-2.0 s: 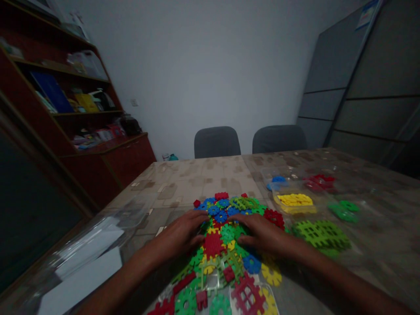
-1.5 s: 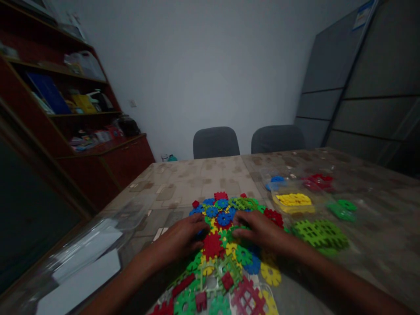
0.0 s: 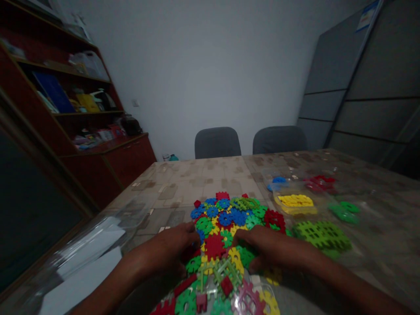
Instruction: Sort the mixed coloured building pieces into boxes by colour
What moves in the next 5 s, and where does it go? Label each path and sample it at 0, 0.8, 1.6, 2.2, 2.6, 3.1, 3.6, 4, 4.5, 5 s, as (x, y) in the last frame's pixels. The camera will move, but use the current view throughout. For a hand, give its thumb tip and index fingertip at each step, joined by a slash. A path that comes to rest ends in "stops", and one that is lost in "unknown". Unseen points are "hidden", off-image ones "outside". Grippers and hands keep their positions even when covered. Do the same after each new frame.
bunch of green gear pieces: (245, 252) (249, 243) (248, 244) (244, 243) (240, 263) (270, 211) (380, 200) (355, 212) stops
left hand: (180, 271)/(195, 258) (193, 251)/(197, 251) (209, 238)/(208, 242) (220, 245)/(222, 246) (217, 241)/(218, 247) (213, 238)/(215, 244) (209, 231)/(208, 238) (204, 226)/(205, 231) (206, 232)/(212, 227) (198, 221)/(202, 204)
right hand: (256, 275)/(237, 250) (256, 259)/(247, 246) (253, 256)/(243, 245) (240, 256)/(238, 249) (248, 279)/(236, 258) (268, 215)/(269, 214) (361, 186)/(371, 198) (338, 185)/(332, 187) (251, 230)/(241, 214) (228, 206)/(231, 200)

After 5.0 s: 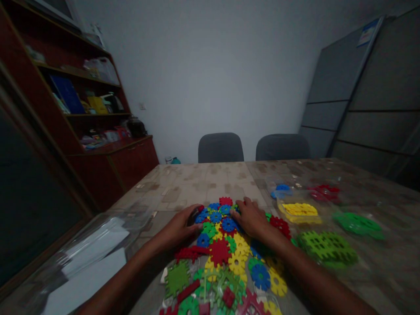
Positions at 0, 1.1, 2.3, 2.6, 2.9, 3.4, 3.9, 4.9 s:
lime green lattice square: hidden (236, 258) (226, 254) (234, 270) (260, 236) (337, 239) (330, 244) (347, 240)
left hand: (201, 226)/(205, 209) (204, 235)/(211, 232) (205, 236)/(210, 235) stops
right hand: (232, 211)/(234, 206) (254, 265)/(230, 237) (232, 279)/(226, 245) (234, 278)/(229, 262) (256, 237)/(248, 229) (335, 234)/(321, 230) (344, 227)/(335, 230) (353, 227)/(350, 233)

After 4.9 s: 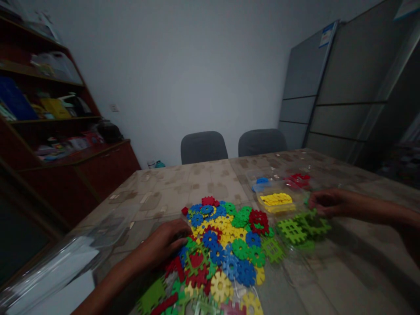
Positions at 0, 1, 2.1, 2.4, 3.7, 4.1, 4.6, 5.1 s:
lime green lattice square: (313, 222) hidden (305, 228) stops
red lattice square: hidden hidden hidden outside (217, 303) (237, 244) (237, 249) (226, 228)
left hand: (187, 239)/(193, 239) (177, 263)/(191, 238) (186, 260)/(196, 245) (186, 260)/(195, 246) (186, 259)/(194, 246) (186, 259)/(194, 246) (186, 259)/(195, 246) (202, 244)/(207, 233)
right hand: (318, 210)/(316, 216) (282, 231)/(269, 228) outside/(194, 306) (214, 280)/(215, 284) (231, 308)/(221, 311) (239, 245)/(244, 254) (245, 239)/(241, 242) (233, 225)/(231, 222)

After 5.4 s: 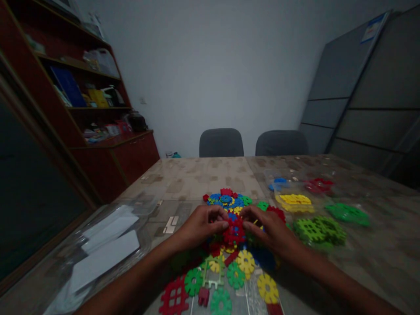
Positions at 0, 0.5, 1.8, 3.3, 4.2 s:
red lattice square: (234, 229) (230, 226) (240, 243) hidden (319, 183)
left hand: (231, 225)/(228, 226) (228, 222)/(225, 224) (238, 230)/(234, 232) (225, 216)/(221, 220) (213, 213)/(215, 217)
right hand: (245, 223)/(239, 219) (266, 222)/(257, 215) (242, 239)/(237, 242) unknown

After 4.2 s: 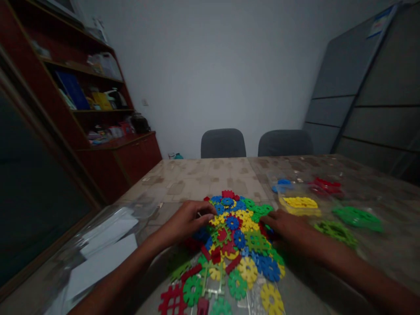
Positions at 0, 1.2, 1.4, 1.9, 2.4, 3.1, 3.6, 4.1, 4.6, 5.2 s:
red lattice square: (173, 300) outside (172, 312) (246, 217) (239, 223) (250, 229) (242, 236) (245, 239) (244, 240) (243, 247)
left hand: (213, 218)/(216, 221) (200, 219)/(206, 215) (201, 221)/(206, 218) (215, 239)/(223, 230) (214, 235)/(223, 226) (226, 242)/(236, 220) (222, 235)/(231, 223) (222, 237)/(228, 232) (221, 238)/(229, 234) (221, 238)/(228, 238)
right hand: (276, 239)/(264, 230) outside/(170, 302) outside/(176, 301) (246, 217)/(248, 222) (243, 227)/(242, 227) (253, 230)/(251, 230) (249, 242)/(243, 237) (248, 239)/(246, 236) (243, 245)/(243, 236) (242, 253)/(245, 244)

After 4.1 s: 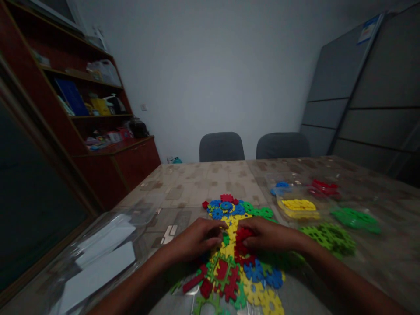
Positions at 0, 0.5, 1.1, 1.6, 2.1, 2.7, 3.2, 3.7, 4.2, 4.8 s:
red lattice square: (244, 243) (244, 245) (243, 252) (245, 248) (250, 254) (249, 268) (263, 214) (336, 169) (323, 186) (323, 186)
left hand: (221, 242)/(228, 237) (221, 243)/(228, 238) (220, 244)/(228, 243) (219, 244)/(227, 243) (219, 245)/(227, 243) (218, 245)/(226, 244) (219, 243)/(227, 239) (217, 242)/(226, 238) (204, 229)/(210, 222) (192, 250)/(198, 242)
right hand: (247, 244)/(246, 241) (243, 250)/(243, 241) (242, 258)/(245, 249) (246, 248)/(246, 247) (250, 255)/(249, 252) (247, 273)/(246, 258) (253, 208)/(253, 208) (325, 165)/(326, 164) unknown

